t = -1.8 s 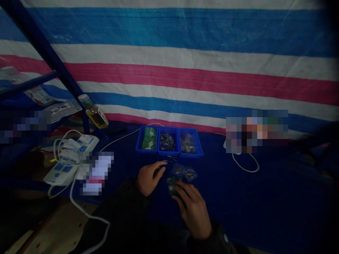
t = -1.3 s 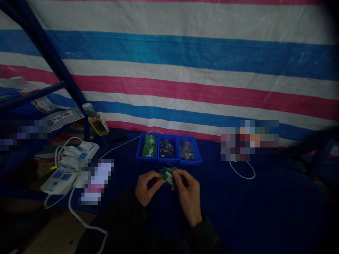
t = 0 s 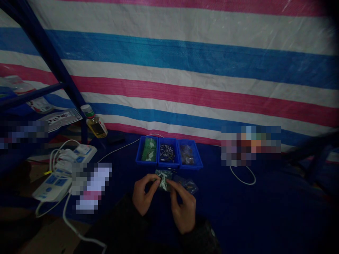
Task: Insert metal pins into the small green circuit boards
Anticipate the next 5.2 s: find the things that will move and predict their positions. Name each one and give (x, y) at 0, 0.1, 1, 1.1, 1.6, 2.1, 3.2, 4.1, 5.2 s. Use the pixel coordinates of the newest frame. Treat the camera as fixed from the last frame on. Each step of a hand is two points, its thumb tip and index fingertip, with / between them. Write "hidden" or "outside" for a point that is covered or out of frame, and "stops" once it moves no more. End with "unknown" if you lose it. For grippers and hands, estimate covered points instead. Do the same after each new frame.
small bag of green circuit boards: (164, 180) (164, 180) (164, 186) (164, 186) (163, 184) (163, 185) (165, 182) (158, 176) (152, 144)
left hand: (158, 181)/(160, 181) (157, 181)/(161, 182) (163, 185)/(163, 187) (163, 185)/(163, 188) (163, 186)/(164, 186) (163, 188)/(164, 187) (159, 184)/(165, 181) (154, 175)/(149, 169) (152, 142)/(155, 140)
right hand: (173, 189)/(166, 182) (172, 189)/(166, 182) (169, 188)/(166, 186) (169, 188)/(166, 186) (169, 189)/(166, 188) (169, 189)/(165, 190) (174, 190)/(168, 183) (174, 188)/(176, 183) (193, 187)/(190, 185)

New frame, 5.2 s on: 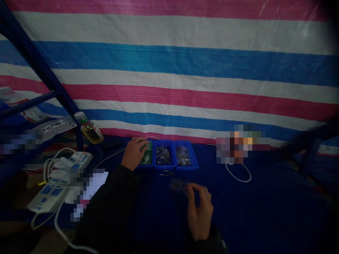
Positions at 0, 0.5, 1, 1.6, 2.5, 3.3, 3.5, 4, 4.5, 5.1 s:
small clear bag of metal parts: (177, 185) (177, 185) (177, 185) (173, 188) (164, 193) (164, 192) (165, 191) (167, 188) (162, 192) (162, 195)
left hand: (147, 146)/(150, 143) (146, 149)/(151, 147) (145, 151)/(151, 146) (159, 167)/(164, 160) (162, 191)/(161, 195) (164, 193)/(163, 197) (164, 193)/(162, 194) (161, 190)/(170, 190) (161, 190)/(163, 191) (159, 190)/(168, 189)
right hand: (188, 189)/(185, 187) (181, 195)/(180, 183) (181, 194)/(176, 186) (181, 192)/(176, 190) (166, 196)/(166, 186) (169, 195)/(165, 196) (169, 195)/(170, 190) (174, 195)/(168, 193) (168, 196)/(163, 192) (171, 195)/(167, 194)

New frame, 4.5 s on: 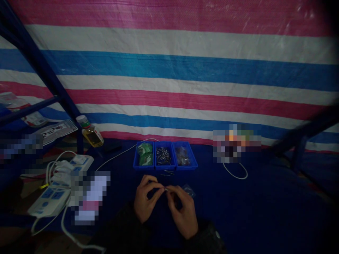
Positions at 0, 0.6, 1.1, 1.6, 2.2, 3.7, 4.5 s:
small clear bag of metal parts: (165, 189) (166, 191) (167, 191) (167, 187) (185, 192) hidden hidden
small clear bag of metal parts: (189, 191) (189, 191) (189, 191) (189, 191) hidden (168, 191) (168, 188)
right hand: (171, 194)/(165, 190) (173, 194)/(169, 192) (171, 193)/(169, 195) (175, 194)/(170, 191) (188, 181)/(184, 179) (173, 192)/(171, 197) (175, 193)/(169, 189)

